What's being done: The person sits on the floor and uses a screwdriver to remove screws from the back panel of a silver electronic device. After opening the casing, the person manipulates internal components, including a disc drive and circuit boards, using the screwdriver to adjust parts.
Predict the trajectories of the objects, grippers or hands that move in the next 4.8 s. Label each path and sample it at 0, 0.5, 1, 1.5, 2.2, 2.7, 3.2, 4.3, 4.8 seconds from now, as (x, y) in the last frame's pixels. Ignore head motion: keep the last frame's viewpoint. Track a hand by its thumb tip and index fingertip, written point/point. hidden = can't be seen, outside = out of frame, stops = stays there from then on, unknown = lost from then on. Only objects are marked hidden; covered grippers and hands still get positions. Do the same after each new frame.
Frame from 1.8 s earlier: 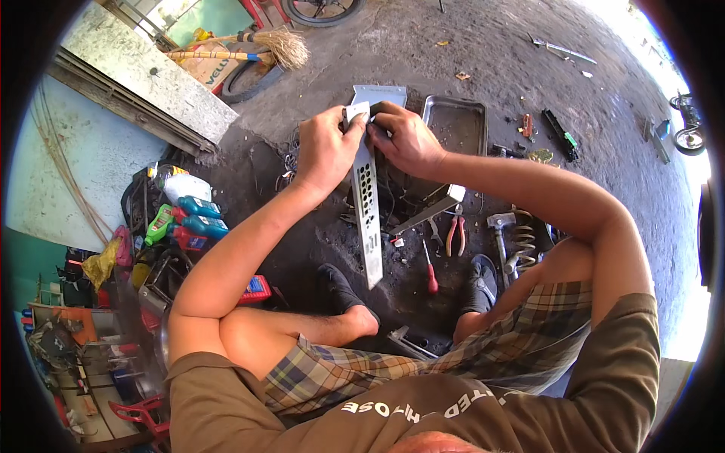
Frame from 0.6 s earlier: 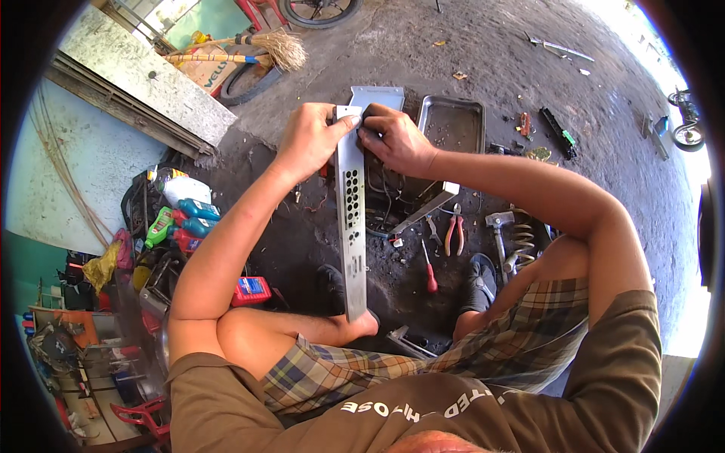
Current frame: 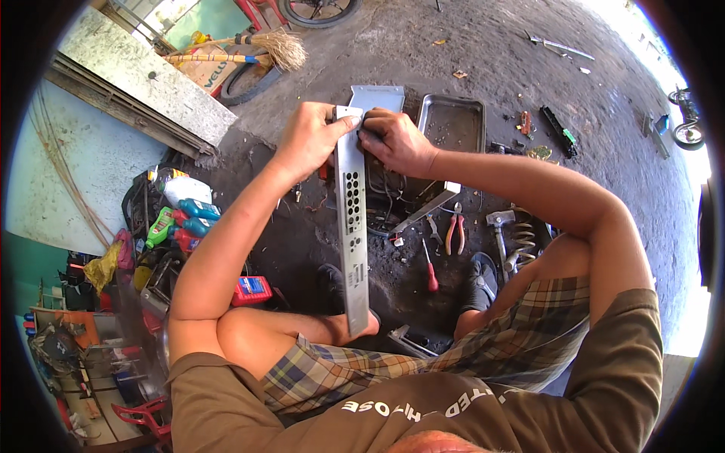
perforated silver metal back panel: (352, 217) (347, 211) (331, 214) (328, 215) (325, 212) (316, 206) (301, 205) (370, 108) (370, 108)
silver DVD player chassis: (399, 190) (398, 189) (396, 188) (387, 190) (386, 191) (383, 191) (376, 186) (352, 224) (369, 182)
left hand: (356, 120)/(353, 130) (348, 124)/(351, 132) (317, 120)/(333, 129) (313, 117)/(332, 140) (319, 124)/(324, 140) (328, 119)/(325, 136) (263, 103)/(286, 126) (330, 140)/(331, 127) (351, 163)/(342, 134)
right hand: (360, 142)/(363, 137) (356, 152)/(365, 142) (361, 159)/(352, 139) (347, 163)/(345, 148) (331, 164)/(348, 154) (331, 161)/(345, 158) (357, 173)/(361, 160) (360, 246)/(350, 231) (357, 141)/(348, 121)

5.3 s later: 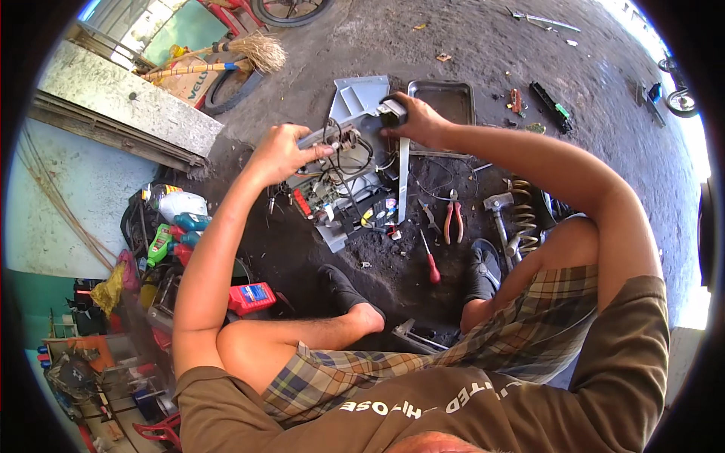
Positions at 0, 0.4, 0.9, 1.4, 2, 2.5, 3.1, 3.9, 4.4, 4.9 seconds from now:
silver DVD player chassis: (349, 176) (352, 178) (359, 178) (381, 171) (387, 190) (392, 193) (376, 198) (365, 209) (372, 199) (397, 189)
left hand: (332, 151)/(310, 144) (338, 147)/(311, 149) (284, 141)/(286, 154) (287, 132)/(304, 152) (288, 124)/(314, 138) (294, 128)/(319, 143) (298, 126)/(319, 134) (343, 143)/(345, 158) (351, 129)/(348, 162) (345, 180)/(347, 138)
right hand: (382, 137)/(384, 98) (388, 130)/(389, 94) (422, 177)/(421, 151) (425, 134)/(443, 147) (418, 138)/(438, 143) (412, 137)/(434, 135) (418, 147)/(418, 135) (363, 154)/(379, 142) (376, 223)/(380, 197) (400, 177)/(384, 159)

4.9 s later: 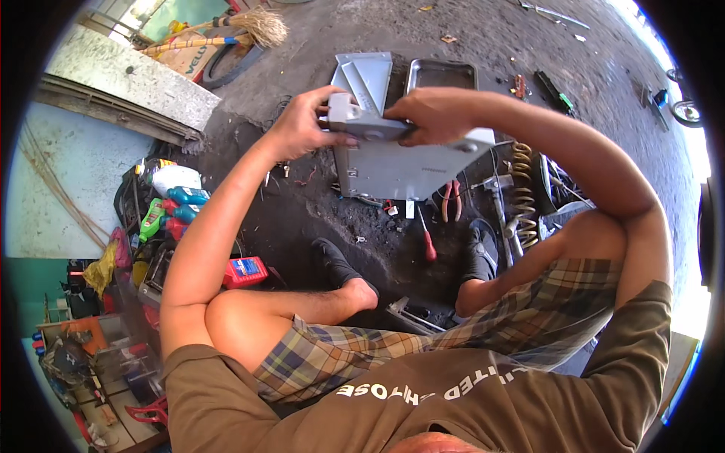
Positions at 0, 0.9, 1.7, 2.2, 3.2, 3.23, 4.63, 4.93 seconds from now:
silver DVD player chassis: (406, 156) (405, 138) (406, 138) (403, 143) (404, 137) stops
red-handled screwdriver: (428, 241) (428, 241) (463, 180) (353, 43) (334, 57) (332, 57) (306, 61) (333, 52)
left hand: (351, 145)/(355, 103) (363, 143)/(355, 104) (359, 135)/(354, 100) (360, 129)/(350, 97) (363, 128)/(354, 97) (362, 127)/(353, 97) (358, 118)/(349, 93) (358, 124)/(353, 91)
right hand: (408, 144)/(392, 126) (455, 247)/(442, 232) (477, 185)/(472, 168) (345, 39)/(369, 27) (328, 52)/(335, 35) (326, 53)/(333, 35) (302, 67)/(307, 53) (319, 43)/(335, 33)

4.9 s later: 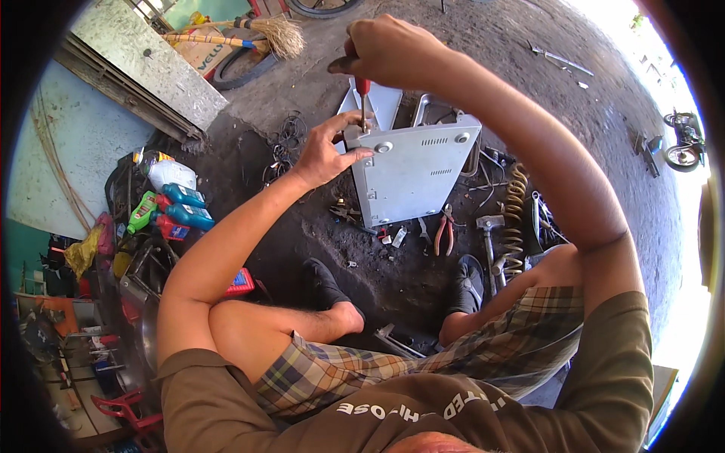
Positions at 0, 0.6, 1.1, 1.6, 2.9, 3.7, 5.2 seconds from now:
red-handled screwdriver: (362, 84) (358, 91) (359, 90) (362, 92) (355, 97) (365, 93) (356, 99)
right hand: (351, 72)/(366, 65) (338, 80)/(353, 66) (345, 81)/(358, 62) (351, 81)/(356, 66) (338, 92)/(348, 75) (359, 82)/(361, 69) (353, 88)/(352, 78)

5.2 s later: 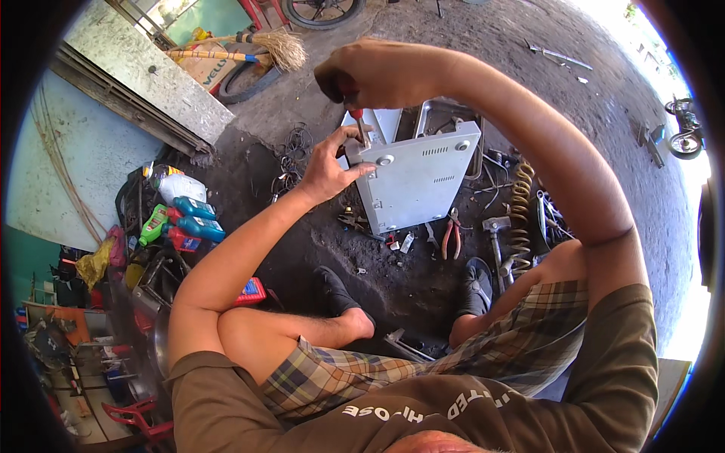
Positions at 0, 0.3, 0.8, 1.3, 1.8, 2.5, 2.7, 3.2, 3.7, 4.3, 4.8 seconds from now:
red-handled screwdriver: (355, 108) (357, 108) (363, 106) (359, 109) (354, 101) (344, 95) (352, 93) (342, 94) (348, 97) (400, 82) (410, 168)
left hand: (374, 167)/(367, 133) (372, 165)/(365, 138) (362, 157)/(363, 138) (361, 158)/(365, 135) (359, 137)/(369, 131) (362, 137)/(362, 132) (368, 139)/(365, 135) (365, 135)/(363, 131) (363, 147)/(359, 138) (363, 141)/(359, 138) (368, 130)/(368, 124)
right hand: (350, 97)/(350, 88) (343, 103)/(350, 89) (350, 98)/(363, 82) (357, 97)/(355, 83) (350, 102)/(343, 82) (336, 101)/(337, 67) (339, 102)/(345, 67) (345, 123)/(346, 99) (356, 119)/(346, 98) (385, 96)/(405, 104) (419, 164)/(410, 148)

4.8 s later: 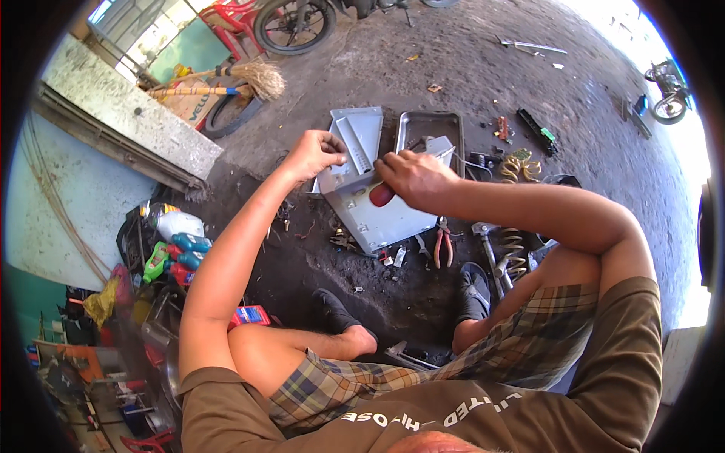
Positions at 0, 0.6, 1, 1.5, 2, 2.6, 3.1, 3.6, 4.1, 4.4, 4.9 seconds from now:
silver DVD player chassis: (385, 206) (374, 198) (384, 194) (389, 179) (366, 204) (364, 212) (379, 220) (359, 207) (357, 193) (384, 185) (374, 197)
red-handled screwdriver: (387, 188) (370, 182) (374, 170) (404, 121) (431, 139) (430, 147) (440, 164) (389, 193) (405, 179) (435, 174) (426, 185)
left hand: (345, 156)/(344, 150) (368, 100)/(363, 96) (330, 218)/(338, 184) (354, 203)/(349, 181) (359, 189)/(346, 173) (367, 207)/(353, 186) (330, 289)/(330, 251) (315, 222)/(310, 200) (372, 174)/(343, 141) (387, 181)/(379, 156) (377, 182)/(372, 162)
right hand: (395, 183)/(385, 169) (382, 177)/(377, 166) (386, 165)/(385, 155) (399, 131)/(403, 118) (414, 149)/(420, 146) (412, 156)/(416, 150) (434, 176)/(431, 158) (392, 199)/(372, 168) (393, 194)/(396, 164) (422, 190)/(422, 163) (413, 196)/(416, 166)

